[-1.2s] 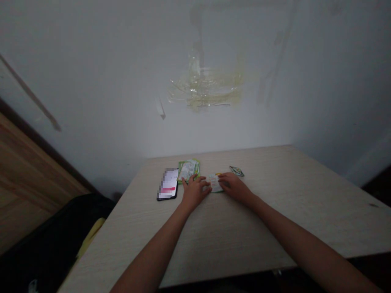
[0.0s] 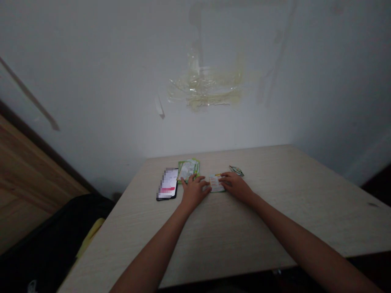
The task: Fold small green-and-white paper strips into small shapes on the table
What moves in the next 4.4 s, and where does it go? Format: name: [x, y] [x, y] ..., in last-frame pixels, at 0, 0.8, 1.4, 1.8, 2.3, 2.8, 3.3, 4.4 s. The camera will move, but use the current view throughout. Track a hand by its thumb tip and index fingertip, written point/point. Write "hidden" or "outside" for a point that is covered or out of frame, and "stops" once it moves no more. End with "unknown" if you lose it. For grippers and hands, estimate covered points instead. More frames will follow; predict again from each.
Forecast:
right hand: [223, 184]/[218, 181] [222, 184]/[218, 181] [222, 184]/[218, 182] [222, 184]/[219, 181] [223, 183]/[222, 183] [224, 184]/[223, 185] [224, 183]/[224, 186] [227, 193]/[228, 195]

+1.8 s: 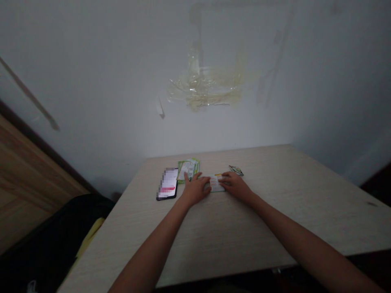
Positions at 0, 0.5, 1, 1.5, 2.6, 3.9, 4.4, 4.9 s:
right hand: [222, 184]/[219, 181] [223, 182]/[222, 183] [224, 183]/[223, 185] [224, 183]/[224, 185] [227, 193]/[228, 194] [221, 179]/[220, 181] [221, 179]/[218, 177] [222, 182]/[219, 181]

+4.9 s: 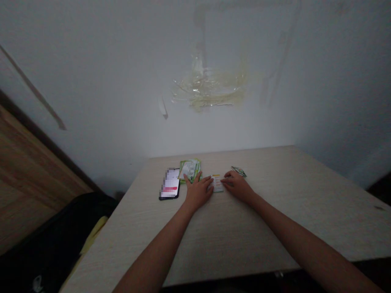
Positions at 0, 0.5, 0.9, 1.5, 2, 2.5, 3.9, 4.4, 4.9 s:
right hand: [224, 183]/[221, 182] [223, 183]/[220, 181] [222, 184]/[221, 186] [225, 192]/[226, 195] [225, 189]/[225, 192] [224, 187]/[223, 187] [221, 179]/[219, 176] [223, 182]/[220, 181] [222, 183]/[221, 186]

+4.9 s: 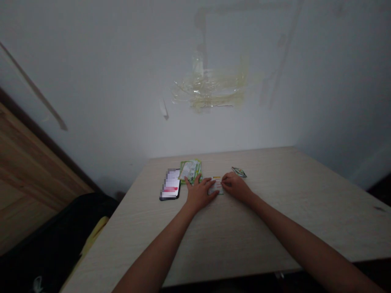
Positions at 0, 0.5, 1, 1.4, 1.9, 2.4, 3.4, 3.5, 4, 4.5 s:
right hand: [223, 184]/[221, 187] [224, 190]/[223, 192] [226, 194]/[226, 198] [226, 195]/[226, 199] [225, 191]/[224, 193] [223, 185]/[222, 186] [222, 179]/[220, 177] [222, 179]/[220, 176] [223, 181]/[220, 181] [224, 187]/[222, 189]

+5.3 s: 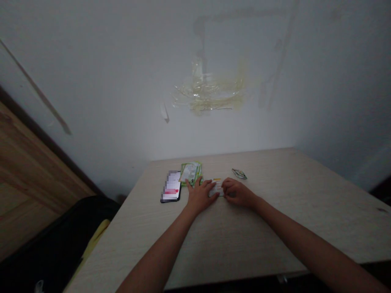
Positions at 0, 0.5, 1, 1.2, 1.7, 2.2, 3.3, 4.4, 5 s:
left hand: [219, 194]/[217, 184] [218, 193]/[217, 184] [219, 196]/[216, 187] [218, 197]/[217, 187] [216, 190]/[216, 190] [215, 191]/[210, 176] [218, 196]/[215, 185] [216, 191]/[216, 190] [216, 190]/[215, 189]
right hand: [226, 196]/[227, 201] [223, 193]/[219, 190] [222, 194]/[218, 191] [222, 194]/[218, 190] [221, 193]/[219, 190] [223, 186]/[217, 178] [228, 189]/[222, 186] stops

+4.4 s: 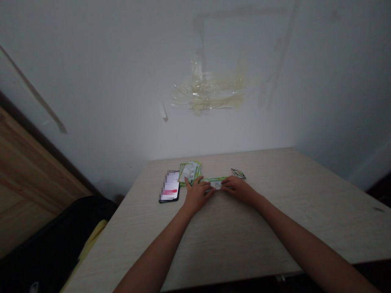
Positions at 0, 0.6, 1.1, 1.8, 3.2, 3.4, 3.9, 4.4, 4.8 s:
left hand: [215, 190]/[215, 190] [214, 189]/[214, 189] [213, 187]/[213, 178] [214, 188]/[216, 185] [217, 191]/[219, 187] [217, 192]/[219, 188] [214, 190]/[216, 187] [215, 190]/[216, 191] [215, 191]/[216, 188]
right hand: [223, 189]/[221, 190] [224, 188]/[223, 188] [224, 182]/[222, 182] [223, 182]/[221, 180] [225, 184]/[221, 182] [224, 185]/[219, 182] stops

